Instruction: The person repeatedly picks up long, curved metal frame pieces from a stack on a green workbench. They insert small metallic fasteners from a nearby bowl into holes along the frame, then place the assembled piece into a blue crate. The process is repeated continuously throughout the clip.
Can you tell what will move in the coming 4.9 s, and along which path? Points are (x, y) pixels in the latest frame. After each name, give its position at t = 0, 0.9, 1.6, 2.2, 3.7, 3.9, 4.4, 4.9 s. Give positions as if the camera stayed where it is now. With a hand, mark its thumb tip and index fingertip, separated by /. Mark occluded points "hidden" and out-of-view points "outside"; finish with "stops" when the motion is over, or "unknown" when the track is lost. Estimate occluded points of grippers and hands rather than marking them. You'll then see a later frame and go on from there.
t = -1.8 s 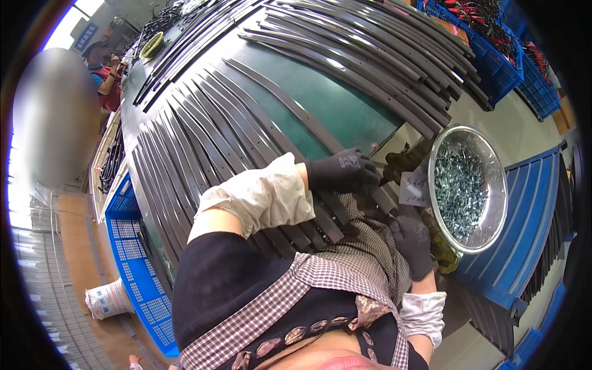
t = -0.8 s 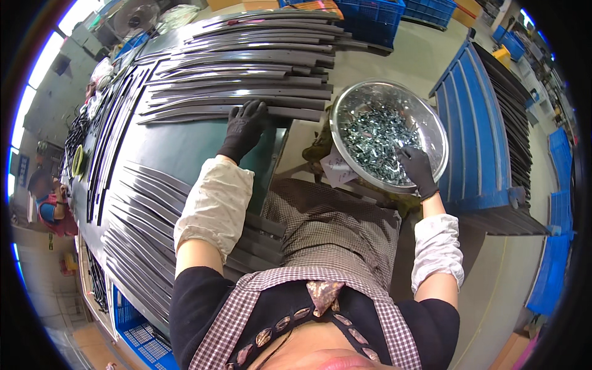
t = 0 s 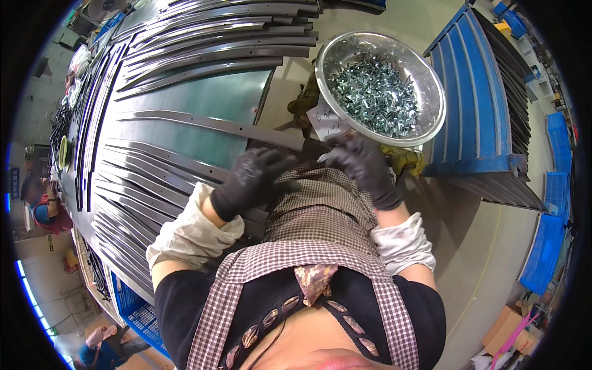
long curved dark metal strip: (213, 123) (208, 125) (210, 126) (208, 125) (173, 155) stops
long curved dark metal strip: (199, 71) (199, 71) (199, 71) (199, 71) (214, 115) stops
thin metal insertion tool: (329, 144) (311, 152) (313, 145) (311, 157) (400, 106) (401, 102) (308, 150) (320, 142)
left hand: (290, 180)/(292, 161) (280, 156)/(278, 140) (269, 152)/(274, 131) (267, 152)/(276, 134) (255, 131)/(250, 121) (260, 137)/(259, 129) (293, 174)/(295, 166) (278, 146)/(283, 119)
right hand: (336, 151)/(326, 145) (310, 170)/(317, 145) (321, 156)/(324, 152) (320, 159)/(329, 155) (391, 110)/(384, 112) (390, 108)/(382, 110) (305, 177)/(302, 169) (324, 155)/(326, 138)

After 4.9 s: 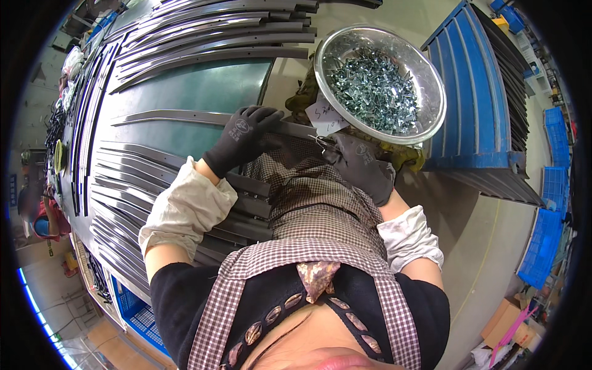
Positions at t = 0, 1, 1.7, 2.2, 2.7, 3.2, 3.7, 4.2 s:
long curved dark metal strip: (216, 118) (218, 121) (202, 155) (173, 161) stops
long curved dark metal strip: (208, 55) (208, 55) (208, 55) (208, 55) (211, 78) (213, 109) (208, 115) (207, 113)
left hand: (278, 145)/(283, 117) (274, 139)/(276, 120) (265, 184)/(282, 160) (240, 83)/(241, 67) (254, 89)/(256, 76) (251, 113)/(250, 100) (247, 123)/(250, 106) (250, 121)/(250, 104)
right hand: (325, 154)/(327, 136) (332, 150)/(332, 147) (372, 115)/(379, 102) (379, 115)/(380, 104) (382, 120)/(382, 114) (370, 108)/(378, 105) (379, 99)/(383, 100) (355, 98)/(362, 94)

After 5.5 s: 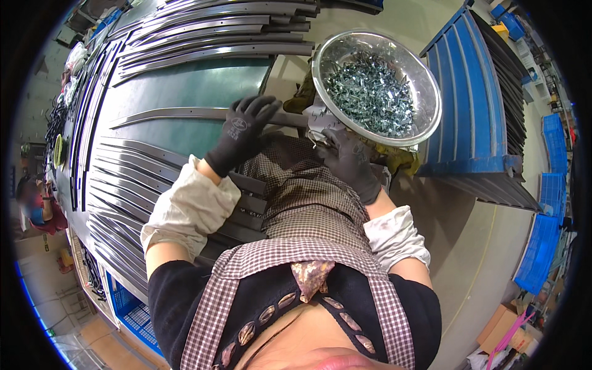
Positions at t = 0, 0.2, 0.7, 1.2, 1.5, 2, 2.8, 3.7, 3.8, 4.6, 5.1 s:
long curved dark metal strip: (211, 114) (213, 119) (212, 122) (211, 124) (212, 124) (188, 168) (176, 156) stops
long curved dark metal strip: (208, 54) (208, 54) (208, 54) (208, 54) (208, 54) (208, 54) (215, 92) (215, 118) (218, 120) stops
thin metal insertion tool: (316, 135) (314, 140) (311, 130) (315, 145) (310, 144) hidden hidden hidden hidden (322, 143) (323, 147)
left hand: (280, 130)/(280, 113) (274, 140)/(278, 119) (277, 144)/(280, 124) (276, 142)/(279, 123) (274, 144)/(279, 124) (246, 210)/(262, 189) (236, 101)/(236, 83) (252, 135)/(252, 129) (262, 143)/(264, 136) (290, 159)/(305, 139) (279, 141)/(285, 120)
right hand: (317, 151)/(323, 131) (321, 146)/(320, 129) (320, 140)/(324, 137) (324, 152)/(328, 150) (313, 149)/(319, 148) (380, 104)/(386, 99) (389, 100)/(393, 96) (389, 102)/(382, 95) (378, 113)/(371, 105) (322, 169)/(322, 153) (331, 153)/(333, 134)

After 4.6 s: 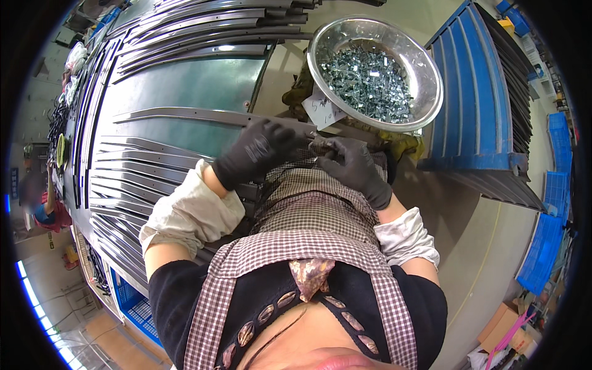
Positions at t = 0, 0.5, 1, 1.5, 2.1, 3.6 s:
long curved dark metal strip: (217, 116) (217, 117) (216, 118) (215, 119) (216, 122) (158, 147)
long curved dark metal strip: (192, 55) (192, 55) (192, 55) (192, 55) (192, 55) (191, 99)
thin metal insertion tool: (319, 138) (321, 141) (311, 127) (319, 142) (318, 148) hidden
left hand: (286, 154)/(301, 133) (276, 135)/(282, 114) (272, 138)/(278, 119) (272, 138)/(278, 119) (272, 143)/(279, 128) (252, 94)/(256, 82)
right hand: (318, 164)/(319, 148) (328, 147)/(331, 128) (316, 138)/(317, 131) (330, 148)/(332, 145) (325, 150)/(330, 143) (370, 92)/(380, 95)

